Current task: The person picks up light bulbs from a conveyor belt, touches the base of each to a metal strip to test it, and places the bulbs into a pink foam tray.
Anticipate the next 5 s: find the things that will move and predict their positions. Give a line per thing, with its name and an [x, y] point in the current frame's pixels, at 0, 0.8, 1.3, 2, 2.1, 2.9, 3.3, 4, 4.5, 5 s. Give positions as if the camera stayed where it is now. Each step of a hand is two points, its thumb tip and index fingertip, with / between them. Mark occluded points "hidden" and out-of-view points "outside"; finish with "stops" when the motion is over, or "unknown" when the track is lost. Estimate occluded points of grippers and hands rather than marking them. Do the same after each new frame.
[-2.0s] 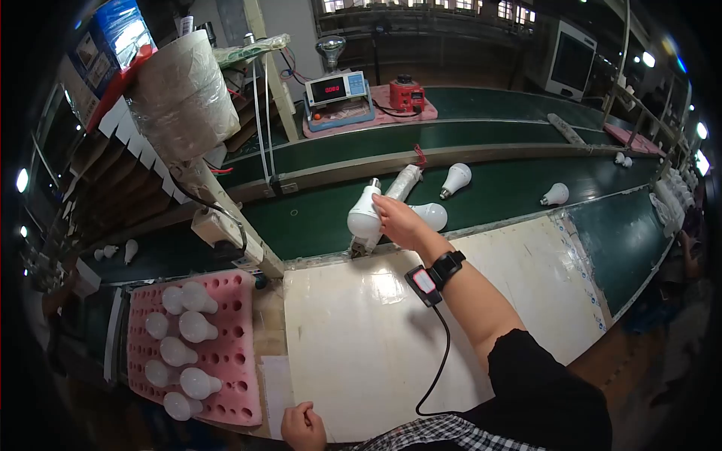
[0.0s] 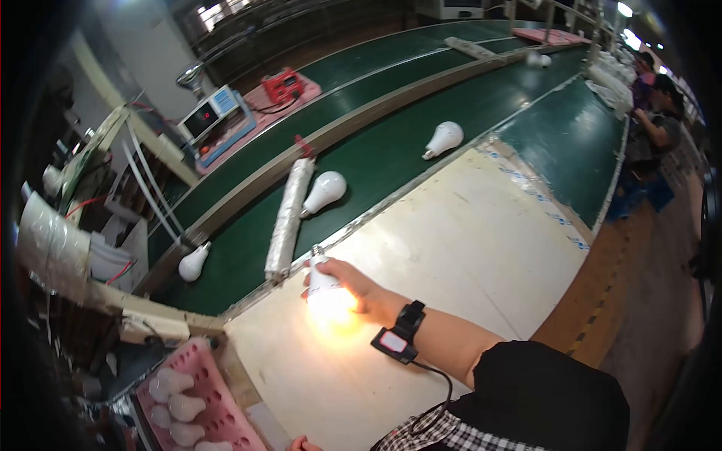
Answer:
white light bulb: [326, 288] [270, 242] [143, 316] stops
white light bulb: [325, 192] [325, 192] [313, 243] [337, 280] [338, 278] [202, 254] stops
white light bulb: [444, 140] [444, 140] [444, 140] [444, 140] [444, 140] [376, 181] [338, 227] [332, 289] [337, 286] [340, 283]
right hand: [318, 268]/[305, 265] [256, 234]/[253, 231] [305, 248]/[307, 245] [321, 270]/[306, 274] [322, 271]/[307, 273] [345, 205]/[336, 196] [345, 214]/[334, 212] [325, 274]/[310, 278] [323, 277]/[310, 279] [317, 279]/[306, 284]

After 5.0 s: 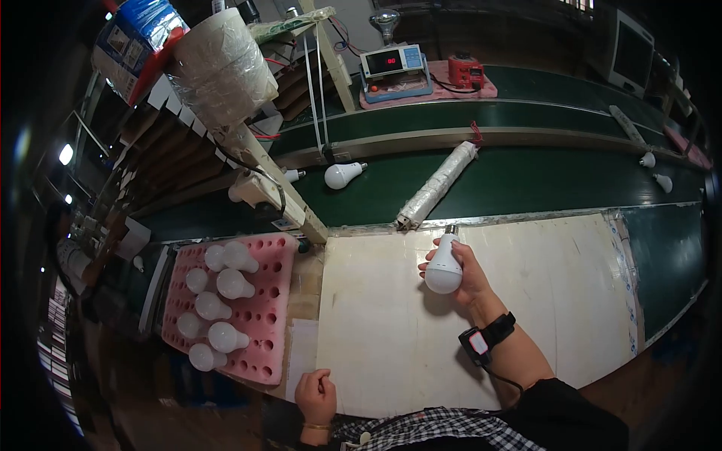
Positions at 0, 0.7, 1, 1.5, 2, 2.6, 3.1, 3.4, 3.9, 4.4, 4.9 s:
white light bulb: [444, 263] [387, 219] [355, 171] stops
right hand: [453, 242]/[435, 243] [424, 260]/[413, 227] [424, 264]/[411, 249] [419, 272]/[412, 267] [421, 271]/[415, 268] [420, 275]/[415, 271] [424, 274]/[416, 269] [423, 274]/[417, 270] [424, 274]/[417, 269] [416, 284]/[409, 280] [417, 283]/[411, 277]

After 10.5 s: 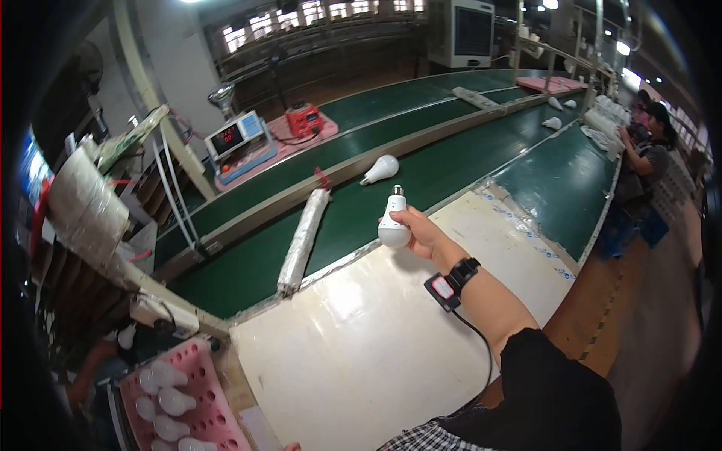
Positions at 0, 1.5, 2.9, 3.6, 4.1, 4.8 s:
white light bulb: hidden [285, 324] [188, 300] stops
white light bulb: [381, 170] [381, 170] [353, 322] [341, 332] stops

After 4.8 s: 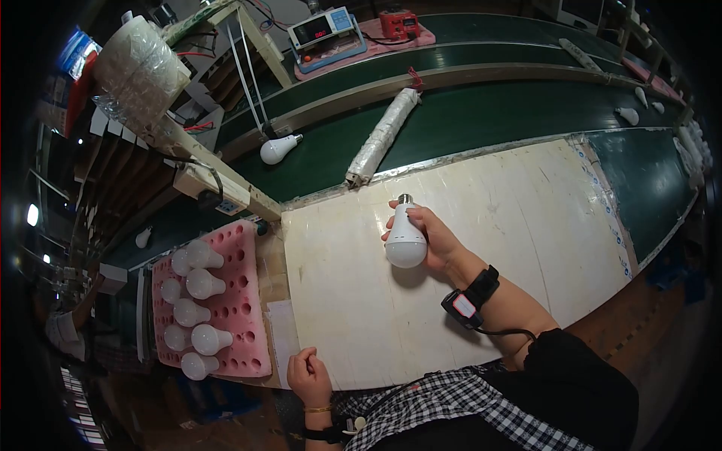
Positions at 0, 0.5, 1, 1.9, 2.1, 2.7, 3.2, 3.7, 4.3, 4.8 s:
white light bulb: [405, 237] [406, 236] [407, 235] [406, 233] [405, 234] [404, 235] [405, 235] [407, 233] [403, 237] [345, 306]
right hand: [407, 213]/[393, 206] [408, 213]/[394, 206] [409, 214]/[395, 204] [408, 210]/[395, 204] [407, 212]/[396, 203] [406, 213]/[393, 204] [406, 213]/[394, 202] [408, 212]/[395, 201] [405, 217]/[391, 205] [359, 277]/[336, 270]

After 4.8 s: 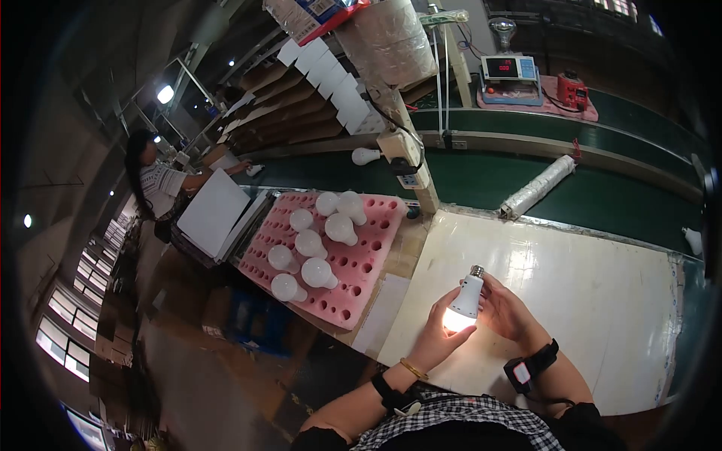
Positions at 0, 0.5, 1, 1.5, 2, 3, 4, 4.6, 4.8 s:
white light bulb: [464, 302] [465, 312] [468, 311] [437, 294] [263, 223] [276, 235] stops
left hand: [473, 331]/[454, 290] [474, 336]/[460, 299] [476, 337]/[463, 298] [444, 316]/[424, 279] [270, 226]/[249, 214] [246, 213]/[254, 213] [394, 334]/[395, 329] [399, 334]/[391, 338] unknown
right hand: [489, 283]/[471, 271] [476, 294]/[467, 286] [480, 293]/[471, 285] [489, 282]/[478, 276] [488, 282]/[479, 275] [493, 281]/[480, 276] [493, 283]/[481, 273] [484, 294]/[481, 274] [495, 282]/[485, 270]

